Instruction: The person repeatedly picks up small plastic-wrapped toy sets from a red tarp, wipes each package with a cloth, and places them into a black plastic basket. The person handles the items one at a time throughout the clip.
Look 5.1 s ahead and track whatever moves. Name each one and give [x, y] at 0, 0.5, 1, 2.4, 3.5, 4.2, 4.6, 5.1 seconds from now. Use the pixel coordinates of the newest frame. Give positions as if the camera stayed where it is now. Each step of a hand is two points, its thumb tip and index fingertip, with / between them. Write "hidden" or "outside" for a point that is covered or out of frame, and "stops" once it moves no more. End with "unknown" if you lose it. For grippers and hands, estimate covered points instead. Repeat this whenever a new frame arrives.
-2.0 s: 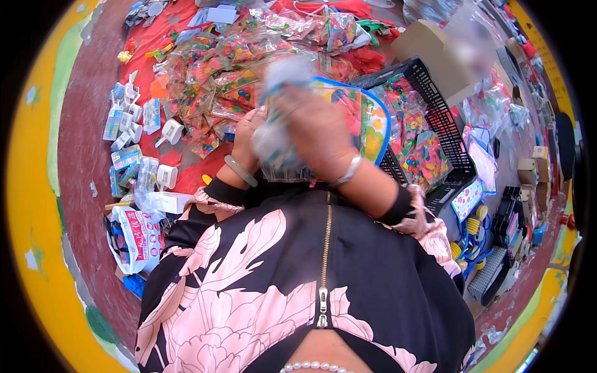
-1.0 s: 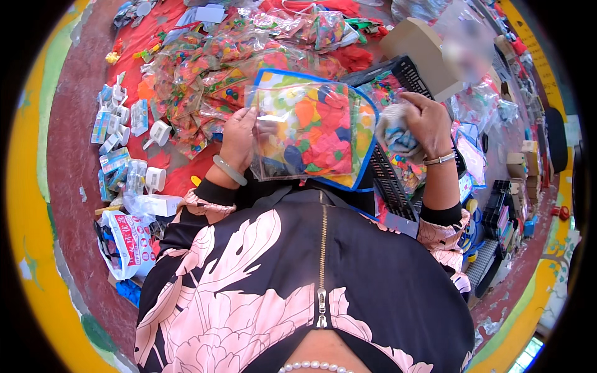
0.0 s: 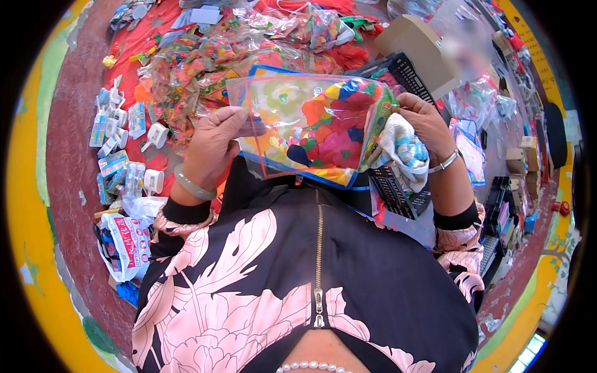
white cloth with blue stripes: [404, 151] [398, 164] [405, 173] [384, 131] [350, 167] [452, 159] [424, 175] [426, 168]
clear packet of multicolored balloons: [315, 124] [307, 108] [311, 123] [306, 122] [306, 121] [443, 109] [420, 149] [409, 151]
left hand: [239, 112]/[252, 113] [233, 121]/[243, 123] [255, 126]/[260, 125] [261, 119]/[252, 103] [252, 120]/[248, 105] [246, 122]/[239, 105] [245, 129]/[235, 111] [253, 138]/[243, 115]
right hand: [392, 105]/[388, 106] [396, 141]/[389, 137] [399, 130]/[397, 128] [393, 137]/[388, 128] [346, 148]/[354, 141] [456, 135]/[457, 120] [427, 161]/[428, 151] [435, 158]/[433, 153]

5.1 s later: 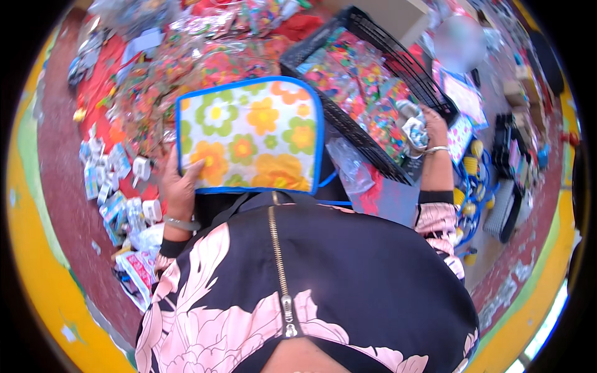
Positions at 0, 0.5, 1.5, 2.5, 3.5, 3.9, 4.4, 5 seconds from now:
white cloth with blue stripes: [413, 128] [244, 146] [275, 126] [286, 124] [344, 97] [196, 155] [283, 112] [332, 187]
clear packet of mostly pink balloons: hidden [194, 84] [228, 78] [168, 73] [258, 126] [246, 124] [246, 136] [247, 135]
left hand: [200, 160]/[186, 139] [187, 165]/[185, 157] [232, 101]/[235, 103] [95, 102]/[84, 88] [200, 113]/[204, 110] [200, 131]/[201, 132] [193, 128]/[202, 128] [194, 128]/[203, 126]
right hand: [421, 115]/[418, 109] [271, 152]/[255, 141] [290, 147]/[290, 135] [304, 117]/[294, 99] [354, 81]/[346, 71] [215, 163]/[192, 144] [305, 112]/[297, 94] [304, 140]/[318, 139]

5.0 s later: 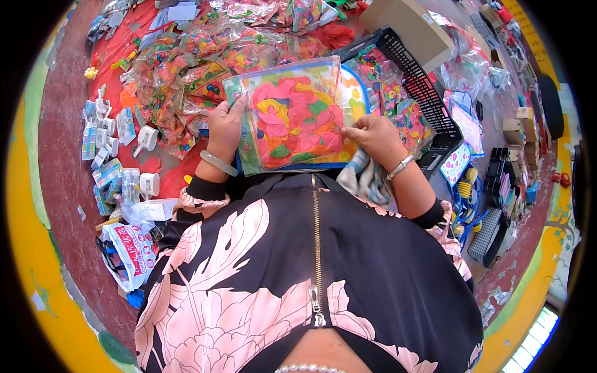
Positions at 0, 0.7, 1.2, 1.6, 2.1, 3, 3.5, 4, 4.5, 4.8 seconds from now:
white cloth with blue stripes: [364, 177] [380, 169] [419, 125] [285, 119] [397, 109] [367, 93] [424, 110] [410, 156] [268, 111] [313, 95]
clear packet of mostly pink balloons: [289, 117] [298, 118] [307, 119] [298, 115] [301, 119] [298, 119] [298, 75] [297, 120] [291, 118] [292, 122]
left hand: [242, 97]/[249, 98] [243, 99]/[249, 103] [248, 98]/[253, 103] [246, 99]/[253, 101] [247, 99]/[253, 102] [247, 108]/[250, 107] [215, 96]/[219, 80] [241, 135]/[252, 129] [245, 118]/[247, 106] [247, 119]/[242, 121]
right hand: [347, 130]/[356, 133] [368, 130]/[367, 125] [435, 83]/[427, 87] [282, 139]/[270, 117] [400, 90]/[401, 89] [348, 77]/[338, 74] [419, 75]/[426, 74] [407, 123]/[411, 123] [273, 134]/[266, 110] [324, 116]/[321, 91]

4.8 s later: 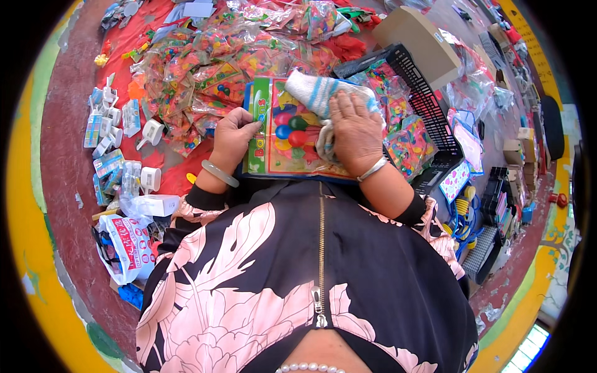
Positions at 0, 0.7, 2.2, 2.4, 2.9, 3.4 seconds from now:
white cloth with blue stripes: [326, 104] [436, 154] [395, 121] [376, 156] [349, 70] [322, 101]
clear packet of mostly pink balloons: [303, 129] [311, 131] [392, 110] [413, 141] hidden hidden
left hand: [260, 122]/[254, 123] [267, 118]/[266, 116] [270, 114]/[274, 97] [271, 113]/[275, 97] [282, 114]/[286, 98] [227, 91]/[225, 89]
right hand: [335, 126]/[335, 101] [444, 115]/[440, 131] [406, 110]/[404, 112] [386, 140]/[387, 143] [367, 83]/[361, 71] [336, 120]/[328, 104]

